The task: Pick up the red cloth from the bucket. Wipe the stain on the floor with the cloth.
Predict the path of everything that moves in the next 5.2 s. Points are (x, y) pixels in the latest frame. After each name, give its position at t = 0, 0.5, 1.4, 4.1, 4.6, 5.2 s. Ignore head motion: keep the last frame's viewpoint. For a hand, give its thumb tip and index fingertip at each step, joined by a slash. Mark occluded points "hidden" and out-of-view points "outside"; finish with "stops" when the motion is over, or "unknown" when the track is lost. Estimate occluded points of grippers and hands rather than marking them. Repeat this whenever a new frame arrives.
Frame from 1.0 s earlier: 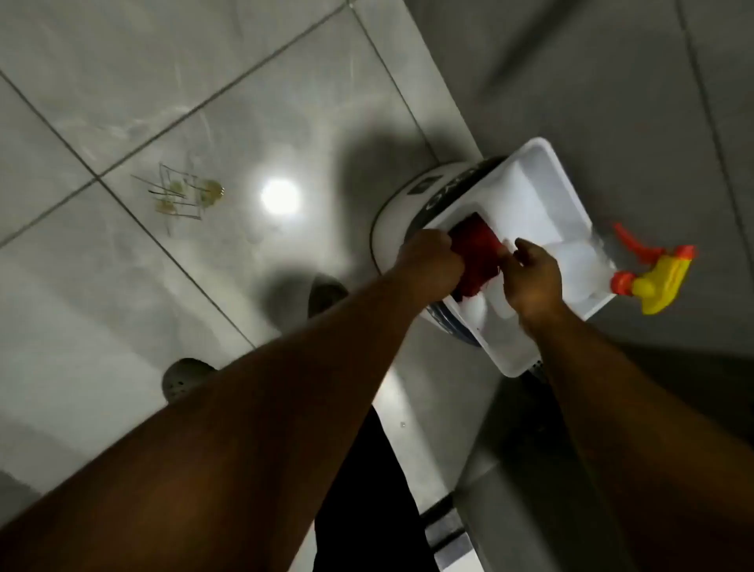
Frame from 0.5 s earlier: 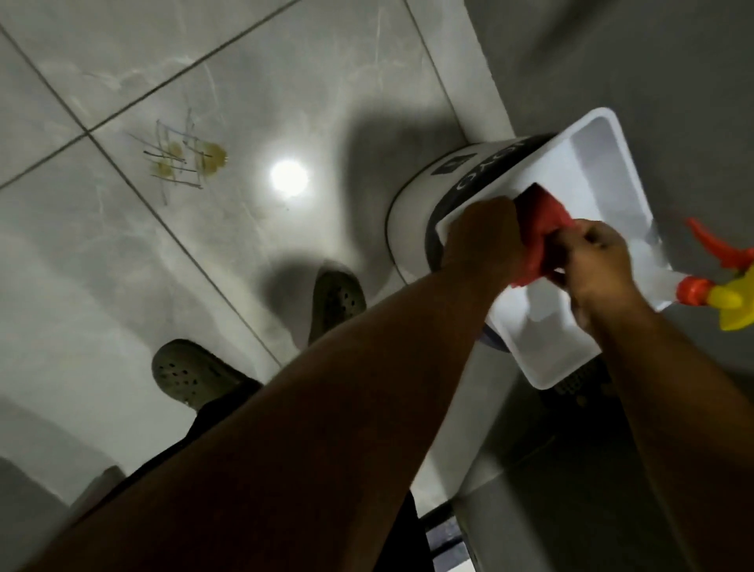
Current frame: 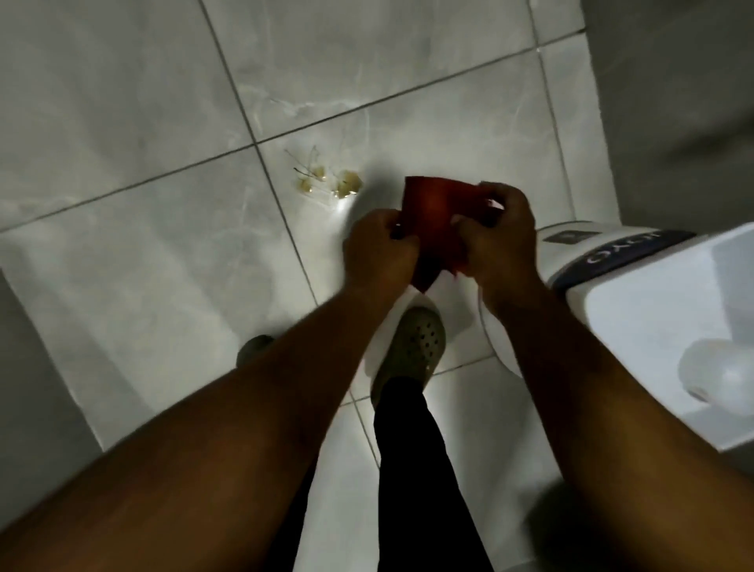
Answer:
red cloth: (438, 226) (318, 215) (345, 208) (356, 171) (287, 205) (311, 207)
left hand: (416, 235)/(412, 216) (299, 221)/(299, 211) (224, 189)/(198, 157) (239, 208)/(208, 174) (232, 212)/(196, 181) (231, 217)/(197, 187)
right hand: (456, 221)/(479, 183) (327, 209)/(342, 182) (332, 236)/(342, 204) (346, 197)/(352, 164) (281, 230)/(273, 198) (307, 231)/(304, 199)

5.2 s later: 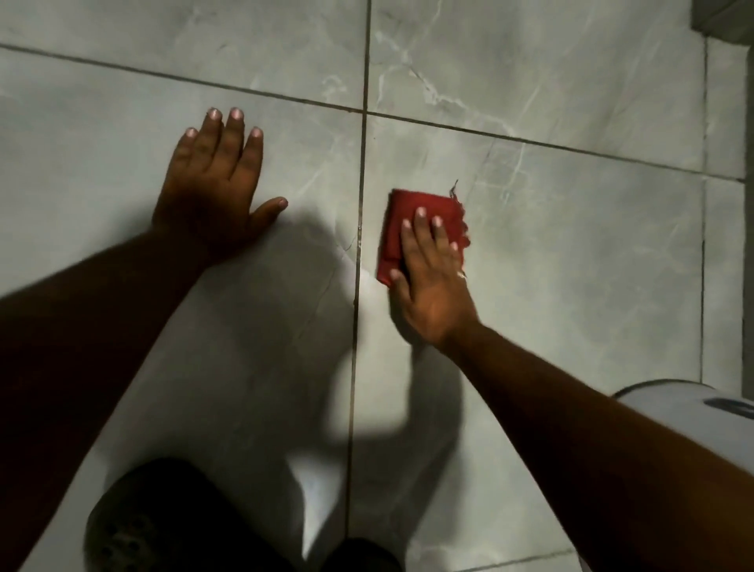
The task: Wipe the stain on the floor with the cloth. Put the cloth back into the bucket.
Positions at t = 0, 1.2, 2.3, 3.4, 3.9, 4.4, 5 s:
red cloth: (422, 233) (404, 213) (432, 164) (521, 185) (380, 228) (442, 301) (517, 354)
left hand: (283, 193)/(250, 122) (290, 192)/(262, 125) (282, 179)/(250, 111) (290, 163)/(258, 94) (286, 185)/(249, 112) (374, 262)/(353, 243) (497, 348)/(505, 376)
right hand: (396, 267)/(413, 218) (391, 250)/(394, 200) (397, 189)/(422, 143) (488, 209)/(517, 177) (354, 267)/(361, 216) (471, 309)/(490, 292) (521, 379)/(505, 367)

